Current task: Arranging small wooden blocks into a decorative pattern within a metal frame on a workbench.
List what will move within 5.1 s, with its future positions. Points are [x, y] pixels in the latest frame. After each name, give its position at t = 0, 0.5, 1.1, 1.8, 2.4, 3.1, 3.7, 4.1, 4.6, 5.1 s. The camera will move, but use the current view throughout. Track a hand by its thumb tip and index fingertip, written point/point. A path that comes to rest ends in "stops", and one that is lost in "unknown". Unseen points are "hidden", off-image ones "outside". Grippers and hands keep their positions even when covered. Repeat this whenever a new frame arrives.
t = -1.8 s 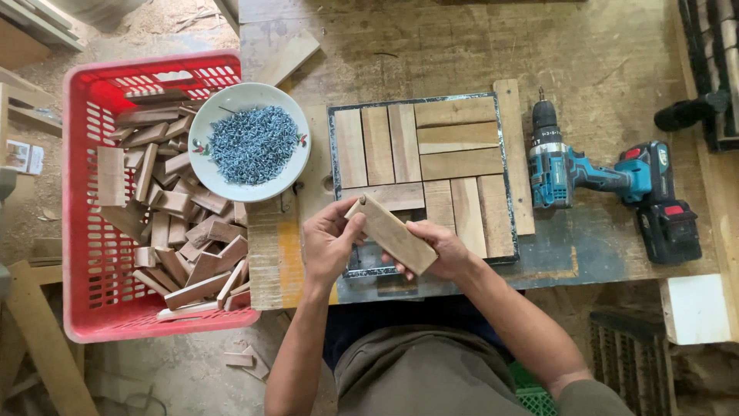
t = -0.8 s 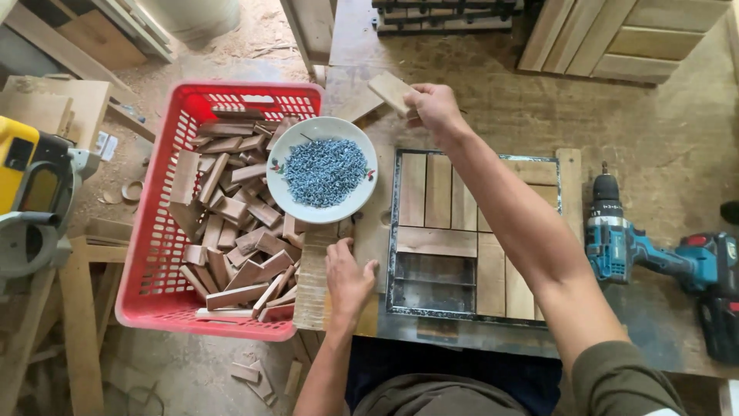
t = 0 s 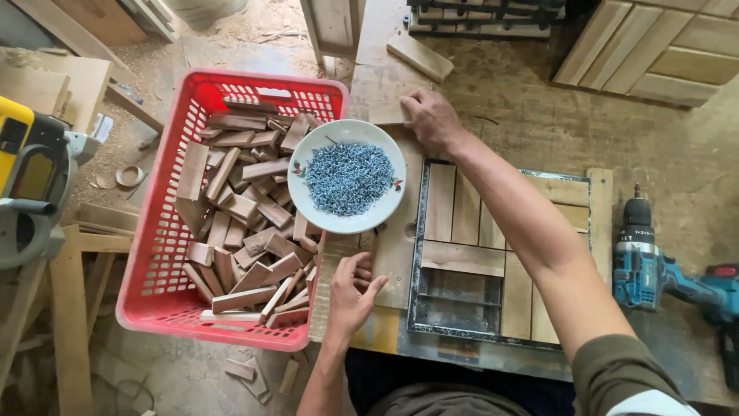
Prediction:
wooden block: [395, 112] [478, 175] [405, 109] [414, 111] stops
reddish-brown wooden block: hidden hidden hidden hidden [236, 265] [449, 286] [462, 290] [457, 290] stops
left hand: [386, 280]/[367, 255] [425, 256]/[408, 231] [316, 245]/[310, 239] [273, 275]/[263, 261] [221, 265]/[207, 255] [421, 288]/[410, 244] [428, 296]/[423, 267] [426, 305]/[423, 276] [463, 317]/[446, 261] [434, 300]/[446, 272]
right hand: [404, 122]/[399, 99] [496, 167]/[466, 177] [408, 120]/[414, 112] [270, 273]/[269, 247] [256, 264]/[255, 274] [495, 279]/[478, 267] [486, 303]/[485, 291] [461, 319]/[481, 287] [443, 308]/[460, 264] [457, 301]/[459, 277]

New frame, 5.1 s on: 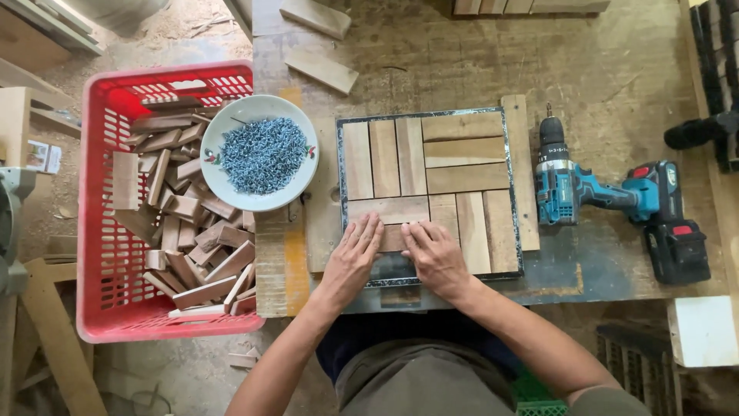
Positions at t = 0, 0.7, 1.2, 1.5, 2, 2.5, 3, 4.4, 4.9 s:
wooden block: hidden hidden hidden hidden hidden hidden [218, 279] [383, 260] [397, 270]
left hand: [380, 255]/[384, 225] [422, 262]/[390, 203] [425, 259]/[389, 194] [420, 258]/[392, 192] [421, 224]/[394, 168] [232, 282]/[232, 279] [224, 286]/[225, 276] [369, 250]/[349, 219] [397, 287]/[403, 240]
right hand: [401, 251]/[400, 228] [404, 260]/[410, 214] [408, 256]/[400, 193] [405, 258]/[395, 192] [387, 191]/[400, 153] [279, 252]/[263, 238] [262, 274]/[232, 246] [390, 280]/[407, 273] [421, 278]/[413, 260]

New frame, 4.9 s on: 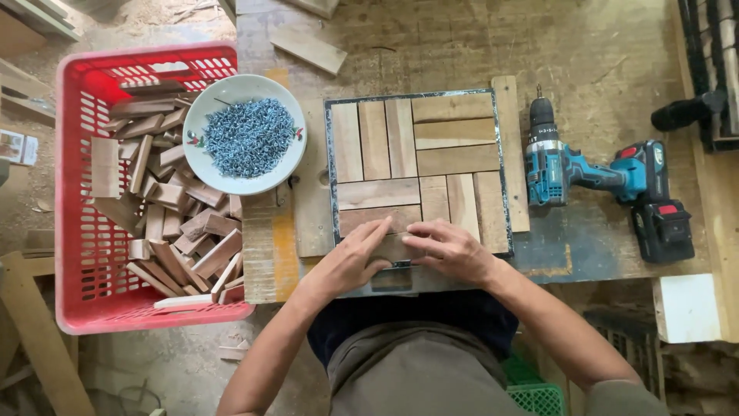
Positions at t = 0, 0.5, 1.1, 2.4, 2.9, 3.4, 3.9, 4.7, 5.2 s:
left hand: [387, 267]/[392, 219] [357, 263]/[342, 238] [412, 272]/[375, 213] [442, 188]/[418, 127] [442, 196]/[424, 134] [445, 172]/[423, 129] [427, 166]/[423, 128] [430, 164]/[423, 125] [434, 167]/[420, 124]
right hand: [411, 257]/[403, 238] [411, 260]/[409, 239] [409, 248]/[425, 203] [419, 167]/[435, 128] [434, 167]/[447, 132] [438, 162]/[463, 131] [472, 137]/[486, 122] [471, 142]/[479, 135] [492, 109]/[495, 96]

